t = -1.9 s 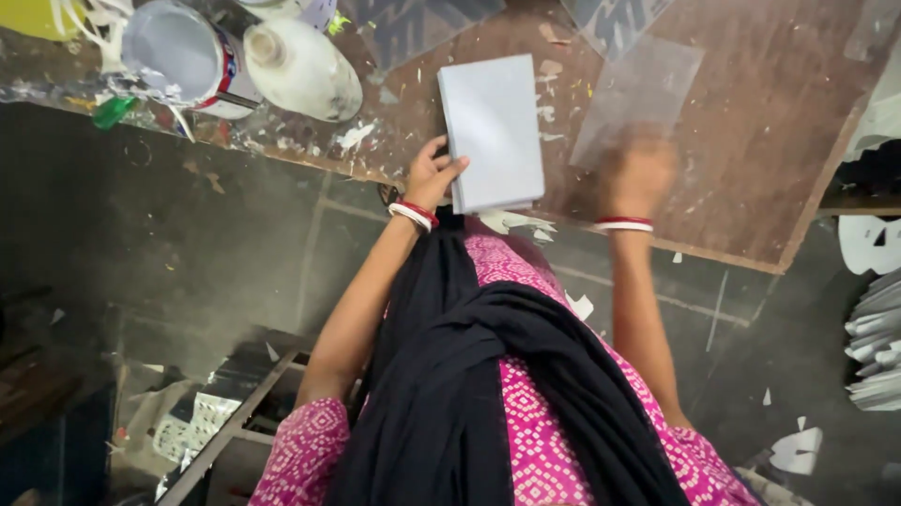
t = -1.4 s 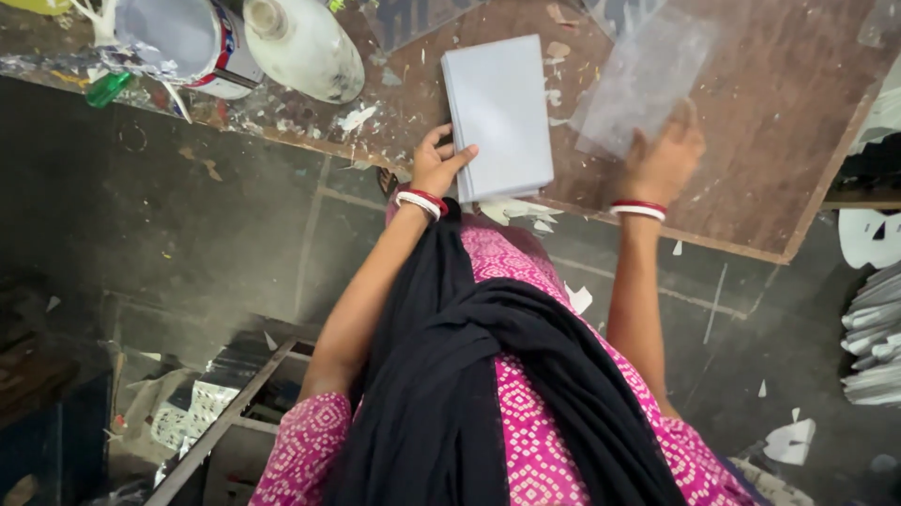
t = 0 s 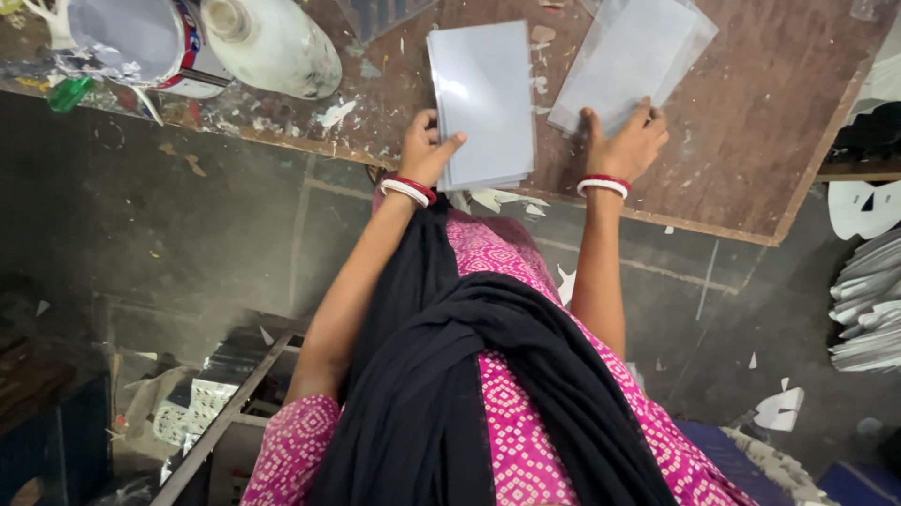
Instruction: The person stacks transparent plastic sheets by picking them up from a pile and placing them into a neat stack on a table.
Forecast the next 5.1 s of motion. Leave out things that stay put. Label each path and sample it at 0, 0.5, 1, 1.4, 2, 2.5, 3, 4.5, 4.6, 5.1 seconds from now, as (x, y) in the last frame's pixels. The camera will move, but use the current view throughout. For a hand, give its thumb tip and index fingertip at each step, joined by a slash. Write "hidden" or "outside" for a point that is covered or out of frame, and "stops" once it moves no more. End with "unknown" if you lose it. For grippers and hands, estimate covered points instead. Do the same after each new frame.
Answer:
stack of transparent plastic sheets: (483, 105) (486, 105) (485, 109) (492, 104) (485, 96) (485, 96) (486, 96) (478, 89) stops
left hand: (462, 135)/(448, 117) (463, 135)/(451, 115) (450, 127)/(453, 115) (447, 121)/(450, 111) (457, 125)/(449, 103) (462, 126)/(446, 101) (465, 126)/(452, 106) (455, 110)/(450, 99) stops
right hand: (586, 112)/(651, 94) (614, 112)/(659, 101) (536, 139)/(540, 135) (666, 127)/(675, 121) (641, 107)/(642, 103) (521, 134)/(540, 110) (527, 123)/(541, 104) (562, 103)/(564, 97) (548, 101)/(553, 96) (489, 127)/(517, 97)

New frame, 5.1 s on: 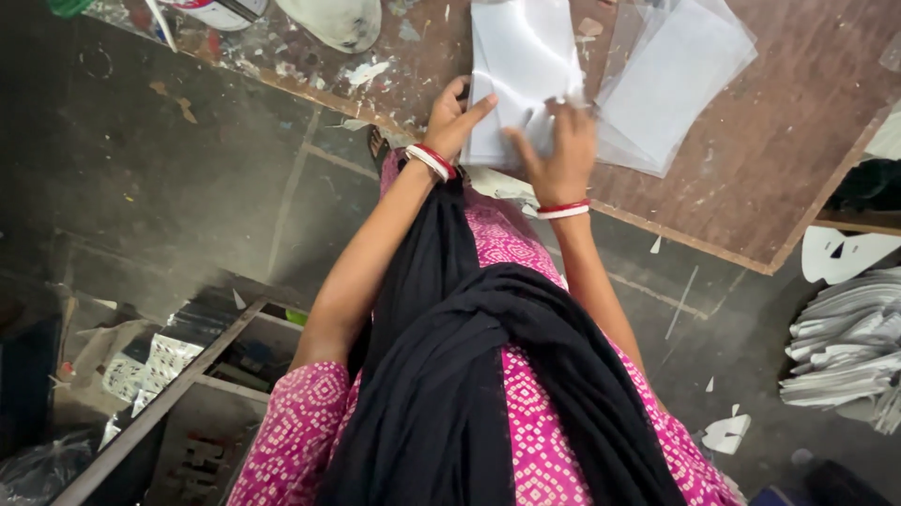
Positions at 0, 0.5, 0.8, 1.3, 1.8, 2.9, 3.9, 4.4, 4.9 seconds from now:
stack of transparent plastic sheets: (521, 84) (522, 86) (504, 81) (508, 88) (506, 89) (511, 92) (527, 92) (513, 86) (498, 80)
left hand: (493, 98)/(487, 81) (509, 115)/(496, 89) (489, 110)/(477, 82) (477, 106)/(476, 89) (495, 111)/(477, 96) (482, 114)/(485, 103) (502, 103)/(506, 93) (489, 102)/(489, 84) (473, 100)/(475, 85)
right hand: (532, 121)/(568, 96) (542, 124)/(541, 124) (677, 112)/(683, 109) (650, 122)/(672, 117) (539, 130)/(556, 98) (626, 121)/(646, 103) (519, 123)/(534, 103) (667, 109)/(678, 105) (672, 106)/(676, 98)

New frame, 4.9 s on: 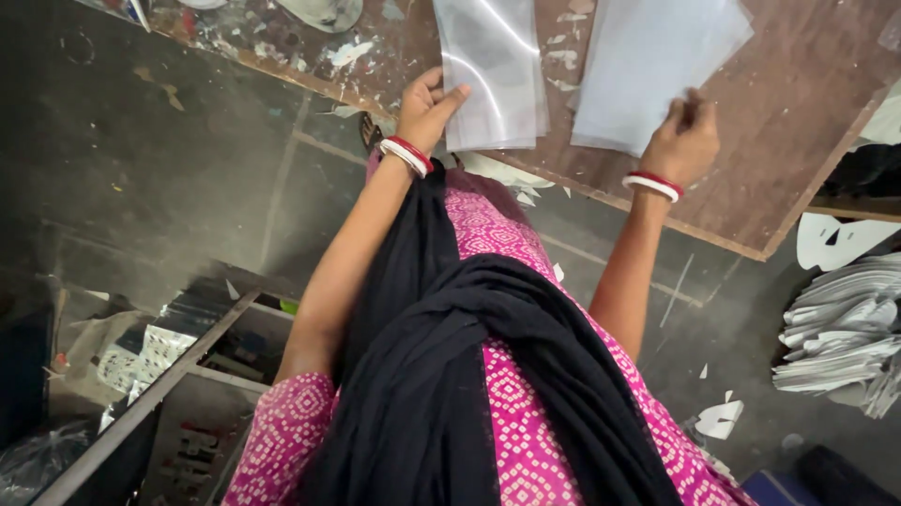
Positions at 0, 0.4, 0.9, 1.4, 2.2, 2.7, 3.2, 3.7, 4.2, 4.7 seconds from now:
stack of transparent plastic sheets: (491, 67) (491, 67) (492, 68) (474, 72) (502, 85) hidden hidden hidden hidden hidden
loose pile of transparent plastic sheets: (657, 67) (657, 67) (657, 67) (657, 67) (657, 67) (657, 67) (666, 91) (632, 117) (638, 127) (661, 107)
left hand: (466, 89)/(468, 72) (464, 84)/(469, 64) (464, 87)/(467, 68) (457, 90)/(460, 87) (501, 102)/(478, 109) (627, 84)/(635, 67) (612, 113)/(615, 63) (575, 129)/(574, 95) (585, 147)/(592, 116) (576, 142)/(583, 124)
right hand: (673, 96)/(677, 87) (547, 98)/(556, 93) (572, 101)/(576, 103) (672, 117)/(695, 111) (677, 83)/(679, 68) (676, 167)/(686, 159) (695, 95)/(708, 93) (671, 91)/(685, 119) (661, 110)/(686, 95) (685, 85)/(717, 53)

